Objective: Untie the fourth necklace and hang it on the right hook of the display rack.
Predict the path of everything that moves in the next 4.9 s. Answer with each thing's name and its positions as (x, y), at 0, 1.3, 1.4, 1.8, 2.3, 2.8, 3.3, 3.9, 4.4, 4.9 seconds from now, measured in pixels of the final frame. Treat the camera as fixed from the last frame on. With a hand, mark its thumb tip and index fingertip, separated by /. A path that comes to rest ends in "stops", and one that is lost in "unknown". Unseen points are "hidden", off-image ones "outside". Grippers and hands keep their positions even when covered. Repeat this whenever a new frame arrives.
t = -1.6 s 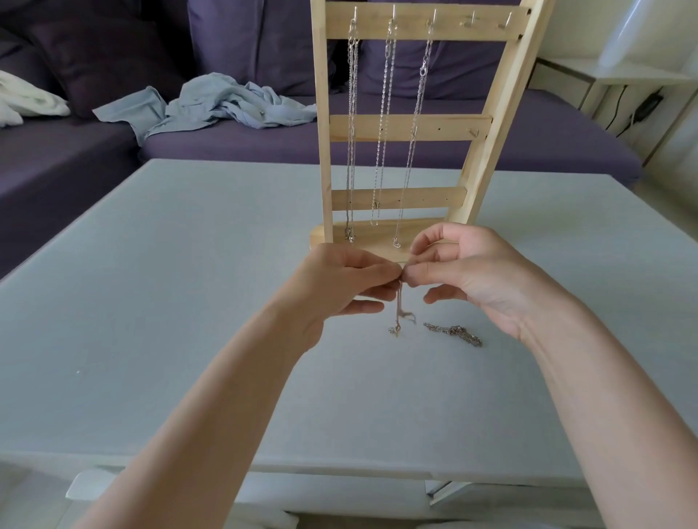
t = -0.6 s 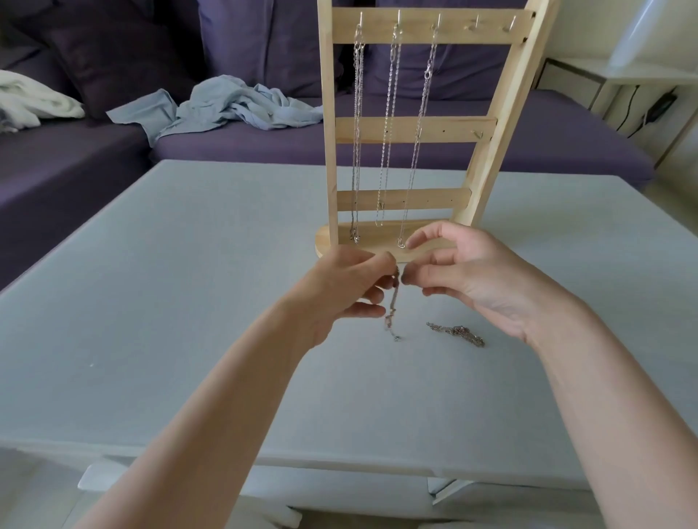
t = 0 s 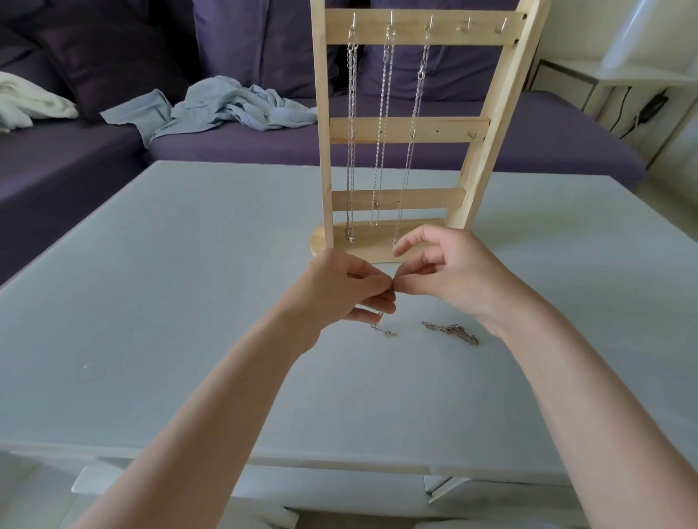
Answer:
thin rose-gold pendant necklace: (385, 305) (395, 276) (393, 280) (387, 260) (394, 270) (412, 275) (422, 269) (431, 270) (385, 271) (387, 284)
left hand: (388, 279)/(395, 292) (380, 259)/(385, 265) (372, 255)/(379, 258) (348, 235)/(352, 239) (369, 234)/(378, 240) (385, 250)/(401, 262) (391, 267)/(402, 265) (376, 255)/(384, 253) (385, 245)/(389, 251) (388, 258)/(397, 271)
right hand: (387, 284)/(389, 254) (406, 251)/(398, 241) (406, 252)/(400, 242) (394, 271)/(393, 270) (395, 260)/(395, 262) (419, 239)/(415, 246) (432, 237)/(426, 242) (418, 238)/(414, 244) (394, 253)/(389, 263) (390, 252)/(390, 270)

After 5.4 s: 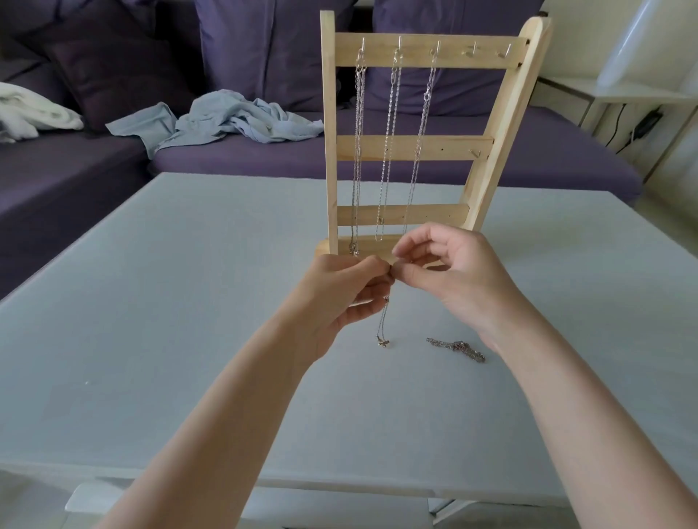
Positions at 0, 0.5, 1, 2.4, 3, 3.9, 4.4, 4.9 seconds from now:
thin rose-gold pendant necklace: (385, 309) (390, 309) (401, 312) (400, 318) (398, 317) (404, 324) (409, 318) (396, 304)
left hand: (390, 266)/(398, 277) (397, 270)/(397, 274) (402, 274)/(402, 280) (402, 275)/(394, 263) (395, 283)/(389, 264) (411, 290)/(395, 272) (418, 277)/(398, 269) (407, 261)/(390, 253)
right hand: (388, 267)/(393, 256) (393, 274)/(392, 253) (387, 275)/(402, 249) (394, 273)/(399, 249) (402, 289)/(397, 257) (405, 287)/(412, 262) (403, 280)/(417, 255) (395, 265)/(407, 238)

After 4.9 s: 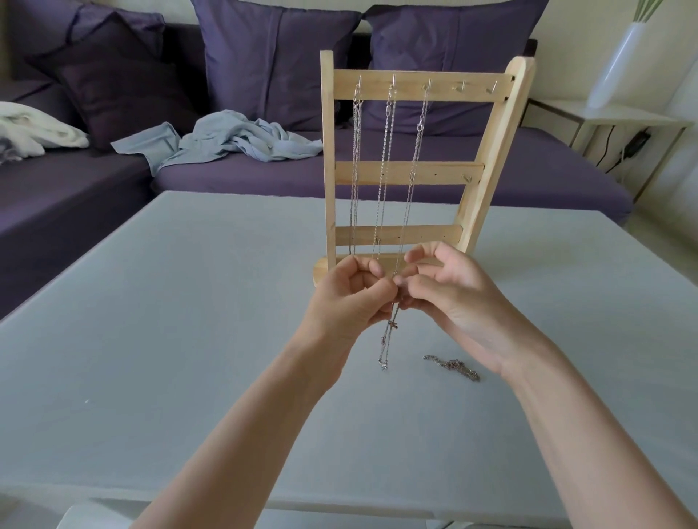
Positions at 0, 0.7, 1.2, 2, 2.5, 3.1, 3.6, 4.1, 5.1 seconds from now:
thin rose-gold pendant necklace: (392, 325) (398, 331) (403, 335) (399, 326) (399, 330) (383, 332) (394, 325) (385, 326) (405, 338)
left hand: (402, 282)/(386, 275) (398, 295)/(393, 281) (406, 298)/(411, 306) (403, 298)/(404, 298) (396, 298)/(403, 304) (386, 285)/(384, 285) (396, 295)/(390, 292) (381, 276)/(377, 276) (407, 305)/(406, 319)
right hand: (391, 287)/(402, 261) (403, 293)/(408, 268) (400, 291)/(413, 268) (399, 291)/(411, 265) (395, 289)/(404, 265) (380, 297)/(388, 262) (397, 291)/(402, 255) (395, 291)/(400, 256) (406, 302)/(408, 271)

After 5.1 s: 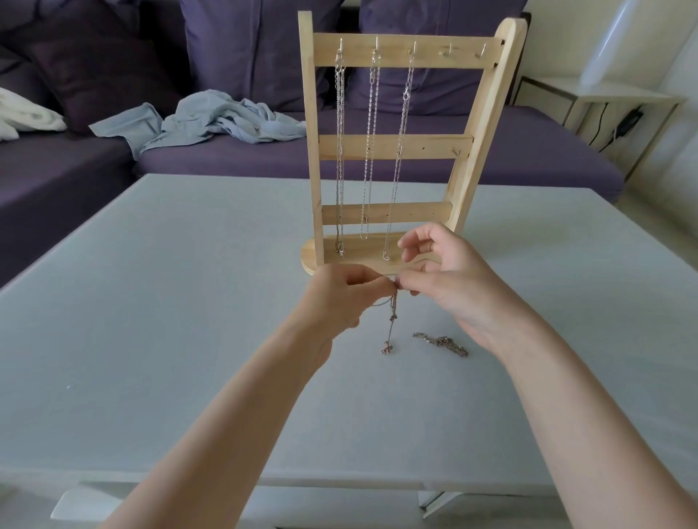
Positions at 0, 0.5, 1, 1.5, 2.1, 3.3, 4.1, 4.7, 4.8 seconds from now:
thin rose-gold pendant necklace: (393, 314) (381, 304) (389, 320) (389, 316) (388, 320) (389, 275) (388, 276) (390, 302) (389, 304)
left hand: (394, 282)/(393, 296) (384, 272)/(385, 277) (395, 292)/(387, 299) (398, 295)/(403, 288) (393, 282)/(400, 292) (362, 252)/(367, 259) (364, 233)/(373, 229) (355, 238)/(368, 223) (349, 243)/(364, 224)
right hand: (393, 278)/(395, 247) (392, 278)/(392, 247) (396, 294)/(393, 271) (390, 275)/(395, 261) (394, 299)/(392, 286) (410, 243)/(414, 252) (408, 278)/(406, 262) (418, 264)/(408, 277) (416, 255)/(404, 270)

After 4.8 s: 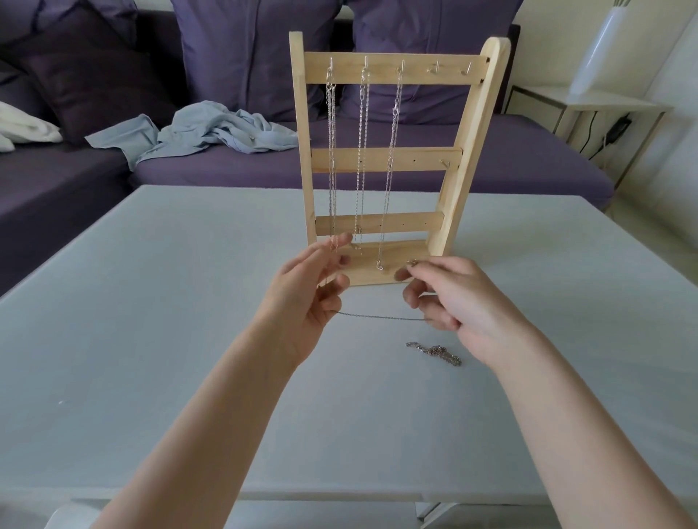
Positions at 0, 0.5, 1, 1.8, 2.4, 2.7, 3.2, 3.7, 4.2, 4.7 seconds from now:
thin rose-gold pendant necklace: (382, 315) (389, 294) (388, 303) (395, 351) (391, 353) (376, 348) (382, 347) (384, 324) (366, 341) (381, 340)
left hand: (341, 255)/(355, 236) (354, 282)/(369, 279) (380, 285)/(392, 267) (357, 273)/(373, 270) (355, 262)/(369, 255) (328, 256)/(336, 238) (325, 254)/(339, 241) (349, 299)/(356, 286) (320, 260)/(339, 266) (391, 289)/(408, 290)
right hand: (408, 266)/(395, 281) (413, 254)/(390, 262) (390, 262)/(370, 279) (405, 263)/(398, 264) (416, 268)/(399, 258) (413, 275)/(401, 278) (419, 254)/(414, 265) (397, 279)/(390, 286) (406, 280)/(404, 288) (397, 284)/(381, 289)

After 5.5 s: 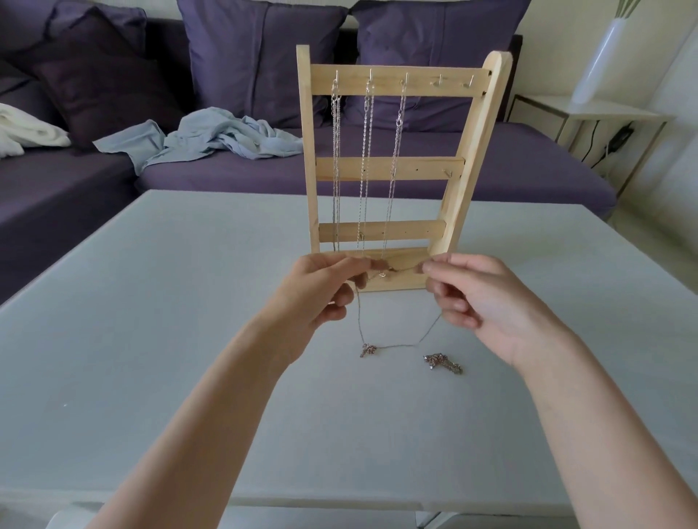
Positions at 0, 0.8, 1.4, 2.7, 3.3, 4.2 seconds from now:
thin rose-gold pendant necklace: (387, 340) (435, 112) (431, 122) (419, 171) (416, 188) (419, 184)
left hand: (368, 261)/(391, 270) (409, 109)/(428, 116) (407, 117)/(424, 121) (395, 211)/(402, 221) (396, 235)/(402, 241) (399, 244)/(402, 250)
right hand: (421, 270)/(421, 274) (459, 41)/(454, 44) (457, 53)/(451, 58) (422, 198)/(419, 210) (415, 225)/(419, 243) (415, 253)/(417, 266)

